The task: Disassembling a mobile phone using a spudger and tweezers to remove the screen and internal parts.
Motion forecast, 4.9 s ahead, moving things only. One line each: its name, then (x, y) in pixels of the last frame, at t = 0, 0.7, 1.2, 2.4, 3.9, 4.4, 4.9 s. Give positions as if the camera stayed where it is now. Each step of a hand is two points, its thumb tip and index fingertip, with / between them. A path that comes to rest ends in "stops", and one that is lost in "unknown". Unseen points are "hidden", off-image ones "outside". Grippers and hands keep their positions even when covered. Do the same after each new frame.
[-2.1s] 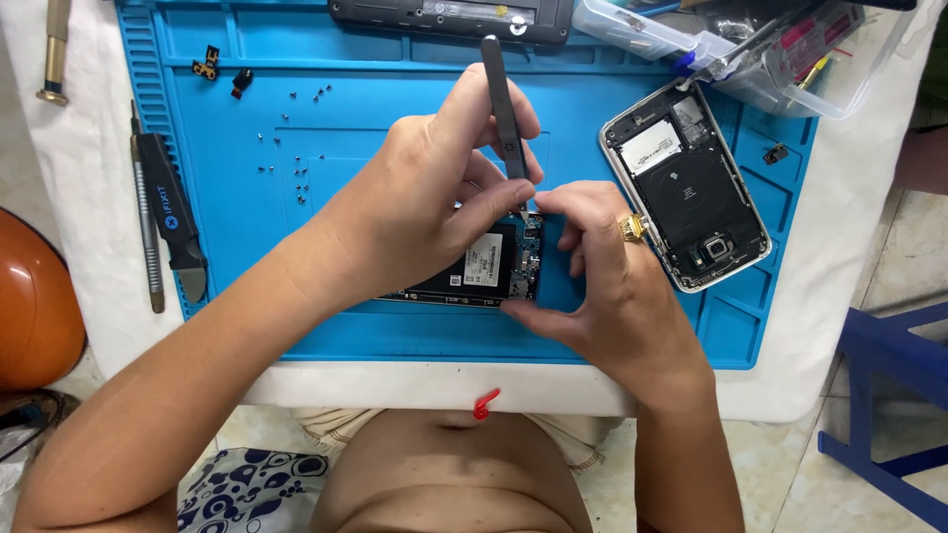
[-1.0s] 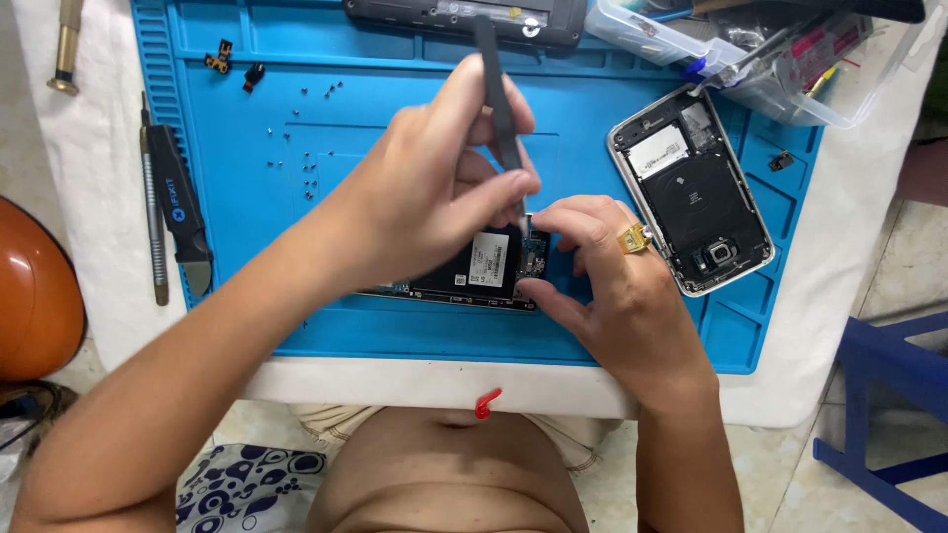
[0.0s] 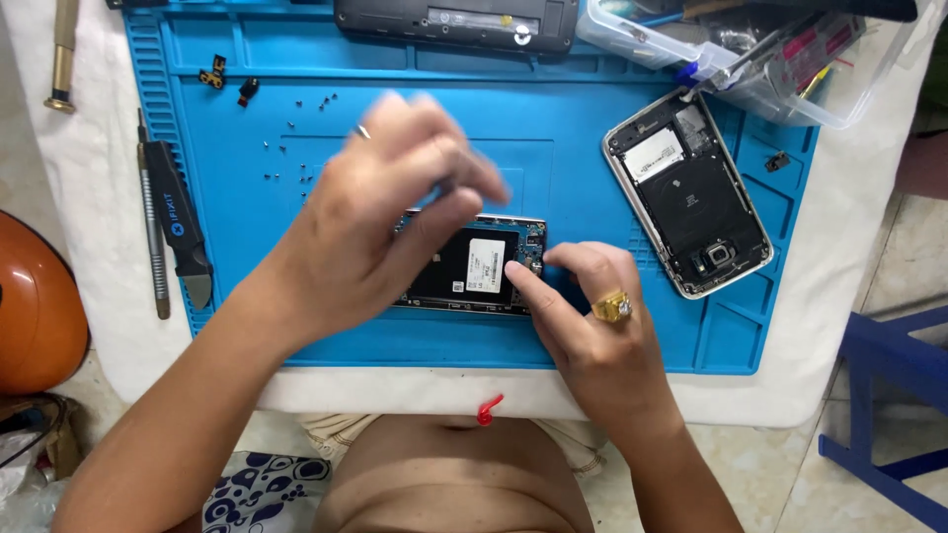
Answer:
dark metal tweezers: (532, 196) (519, 121) (533, 111) (536, 114) hidden hidden (265, 213)
phone frame with screen: (449, 264) (443, 262) (439, 263) (439, 263) hidden (259, 348) (449, 261)
blue-green phone motherboard: (375, 265) (375, 265) (375, 265) (375, 265) hidden hidden (412, 271)
left hand: (474, 205)/(500, 197) (546, 168)/(532, 126) (559, 138)/(547, 112) (562, 141)/(553, 112) unknown
right hand: (535, 287)/(514, 265) (536, 295)/(510, 265) (525, 297)/(531, 262) (523, 302)/(505, 276) (139, 503)/(136, 498) (325, 372)/(281, 315) (528, 288)/(547, 250)

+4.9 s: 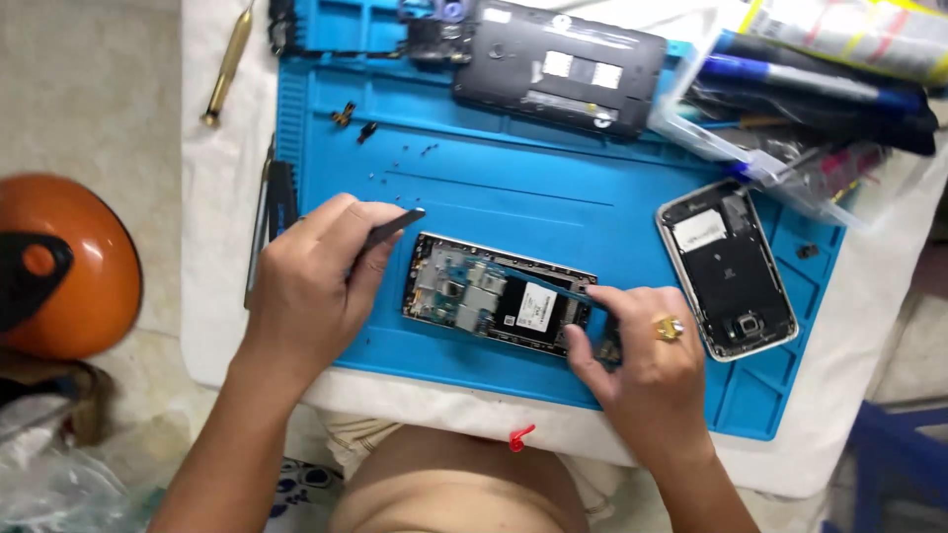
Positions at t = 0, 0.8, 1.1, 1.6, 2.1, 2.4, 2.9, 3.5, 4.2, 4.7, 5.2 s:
dark metal tweezers: (382, 232) (362, 297) (362, 295) (325, 262) (317, 240) (404, 216) (419, 223) (423, 209) (418, 210) stops
phone frame with screen: (501, 296) (501, 296) (501, 296) (501, 296) (491, 293) (521, 255) (522, 271) (521, 294) (516, 301) (505, 304) (502, 305)
blue-green phone motherboard: (471, 295) (596, 236) (652, 209) (631, 209) stops
left hand: (397, 235)/(412, 219) (366, 288)/(384, 272) (366, 287)/(385, 274) (329, 272)/(348, 239) (321, 252)/(339, 232) (460, 260)/(447, 227) (466, 256)/(468, 223) (468, 241)/(472, 211) (468, 245)/(468, 193) (464, 256)/(459, 205) (460, 261)/(454, 220)
right hand: (572, 322)/(593, 293) (742, 265)/(740, 258) (792, 245)/(789, 232) (628, 293)/(696, 238) (479, 339)/(482, 236) (512, 259)/(525, 210) (521, 248)/(530, 202) (512, 238)/(535, 177) (505, 242)/(544, 176) (509, 231)/(539, 176) (509, 220)/(518, 185)

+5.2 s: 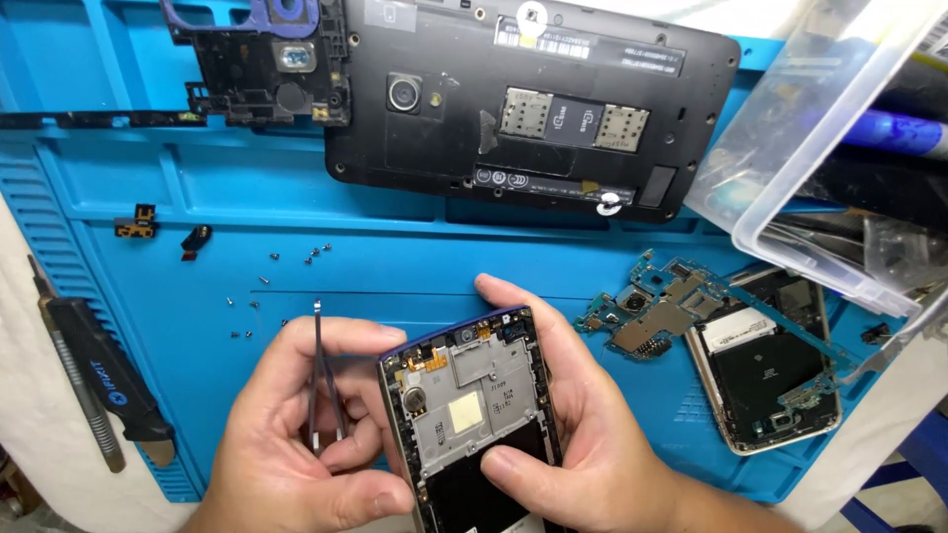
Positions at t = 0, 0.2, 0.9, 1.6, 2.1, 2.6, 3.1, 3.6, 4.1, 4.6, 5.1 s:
dark metal tweezers: (321, 379) (321, 376) (314, 373) (325, 370) (336, 365) (341, 363) (341, 363) (348, 354) stops
phone frame with screen: (480, 462) (476, 451) (475, 447) (441, 455) (461, 452) (464, 447) (455, 451) (437, 484) outside outside outside
left hand: (409, 480)/(393, 343) (409, 480)/(390, 342) (410, 472)/(389, 341) (393, 460)/(395, 334) (402, 432)/(403, 325) (405, 427)/(410, 321) (406, 431)/(409, 324) (387, 415)/(406, 305) (393, 432)/(405, 312) (395, 438)/(402, 317) (389, 445)/(397, 326)
right hand: (481, 448)/(485, 278) (481, 443)/(483, 277) (475, 434)/(479, 273) (459, 436)/(485, 282) (486, 461)/(508, 311) (487, 459)/(507, 309) (481, 455)/(494, 300) (482, 459)/(501, 279) (483, 481)/(502, 273) (479, 487)/(498, 273) (476, 490)/(497, 273)

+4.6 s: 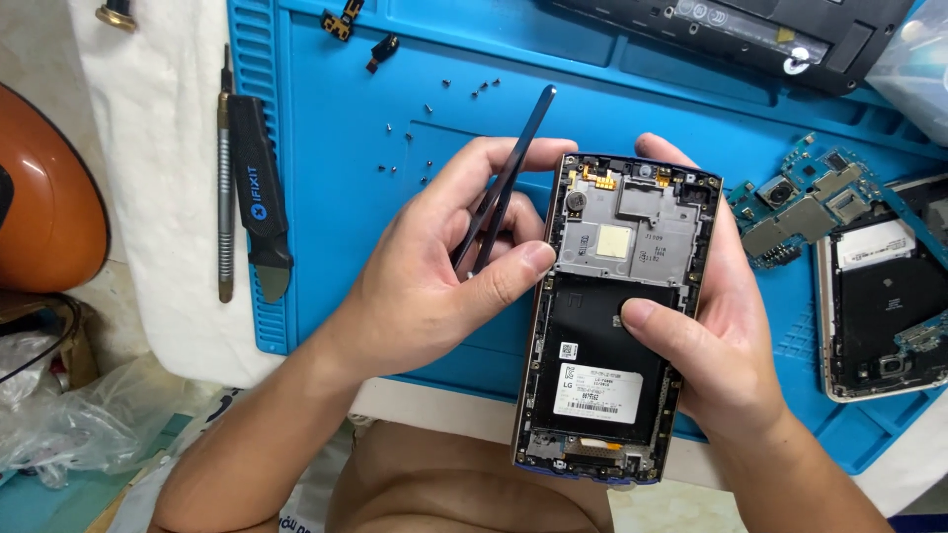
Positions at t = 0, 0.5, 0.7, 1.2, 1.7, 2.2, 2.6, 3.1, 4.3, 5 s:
dark metal tweezers: (504, 187) (503, 186) (509, 203) (377, 198) (167, 104) (184, 155) stops
phone frame with screen: (618, 314) (615, 316) (630, 308) (600, 315) (544, 355) (545, 373) (526, 393) (524, 382) (598, 430) (615, 397)
black iFixit pry tool: (259, 200) (259, 200) (259, 200) (259, 200) (259, 200) (222, 162) (189, 235) (342, 449) (361, 327) (361, 327)
left hand: (553, 249)/(565, 152) (550, 251)/(563, 155) (545, 277)/(574, 172) (353, 244)/(383, 142) (247, 208)/(182, 207) (224, 206)/(190, 189) (229, 256)/(55, 193) (367, 434)/(334, 434) (488, 458)/(492, 463) (535, 447)/(519, 462)
right hand: (633, 301)/(648, 142) (629, 305)/(649, 140) (639, 321)/(704, 137) (619, 319)/(719, 205) (658, 309)/(653, 249) (558, 428)/(621, 315) (513, 463)/(537, 372) (544, 369)/(496, 343) (667, 441)/(736, 418) (618, 413)/(643, 318)

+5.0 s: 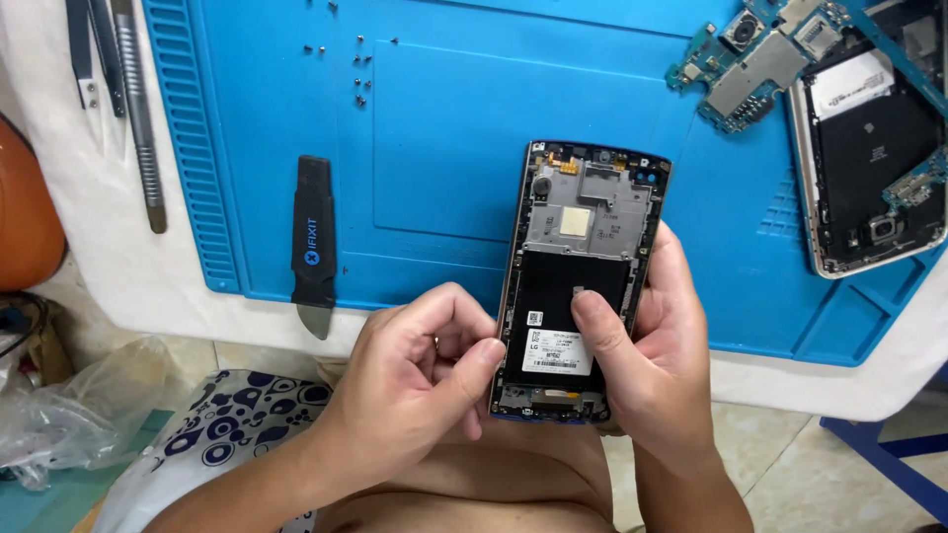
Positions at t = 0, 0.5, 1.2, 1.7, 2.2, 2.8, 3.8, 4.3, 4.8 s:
left hand: (502, 345)/(488, 363) (505, 329)/(480, 354) (506, 333)/(484, 353) (502, 354)/(482, 366) (495, 408)/(473, 407) (491, 406)/(472, 411) (482, 395)/(466, 408) (484, 393)/(468, 402) (486, 371)/(476, 386)
right hand: (582, 291)/(606, 203) (589, 288)/(611, 213) (592, 287)/(606, 212) (591, 301)/(621, 229) (603, 300)/(635, 229) stops

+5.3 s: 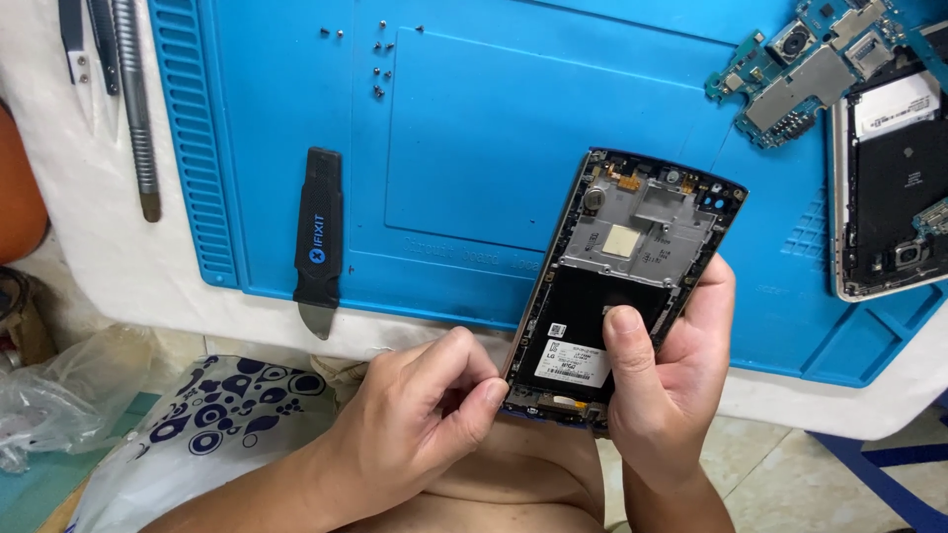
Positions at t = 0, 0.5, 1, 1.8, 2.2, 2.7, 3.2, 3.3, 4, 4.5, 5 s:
phone frame with screen: (618, 289) (618, 286) (616, 280) (601, 275) (599, 275) (567, 250) (714, 329) (716, 330) (630, 305) (654, 300) (648, 305)
black iFixit pry tool: (318, 241) (318, 241) (318, 241) (318, 241) (318, 241) (318, 241) (321, 239) (333, 234) (515, 306) (593, 294) (587, 284)
left hand: (498, 385)/(483, 399) (501, 390)/(482, 401) (493, 405)/(474, 406) (468, 383)/(469, 372) (469, 381)/(468, 368) (451, 370)/(448, 363) (389, 270)/(294, 217) (371, 253)/(296, 183) (597, 328)/(573, 305) (669, 297)/(701, 274) (670, 290)/(669, 261)
right hand: (625, 311)/(664, 236) (628, 307)/(664, 232) (627, 298)/(667, 225) (599, 295)/(637, 226) (594, 292)/(632, 226) (528, 402)/(681, 259) (865, 505)/(821, 413) outside/(896, 354) (722, 282)/(701, 223) (709, 272)/(667, 249) (705, 273)/(665, 252)

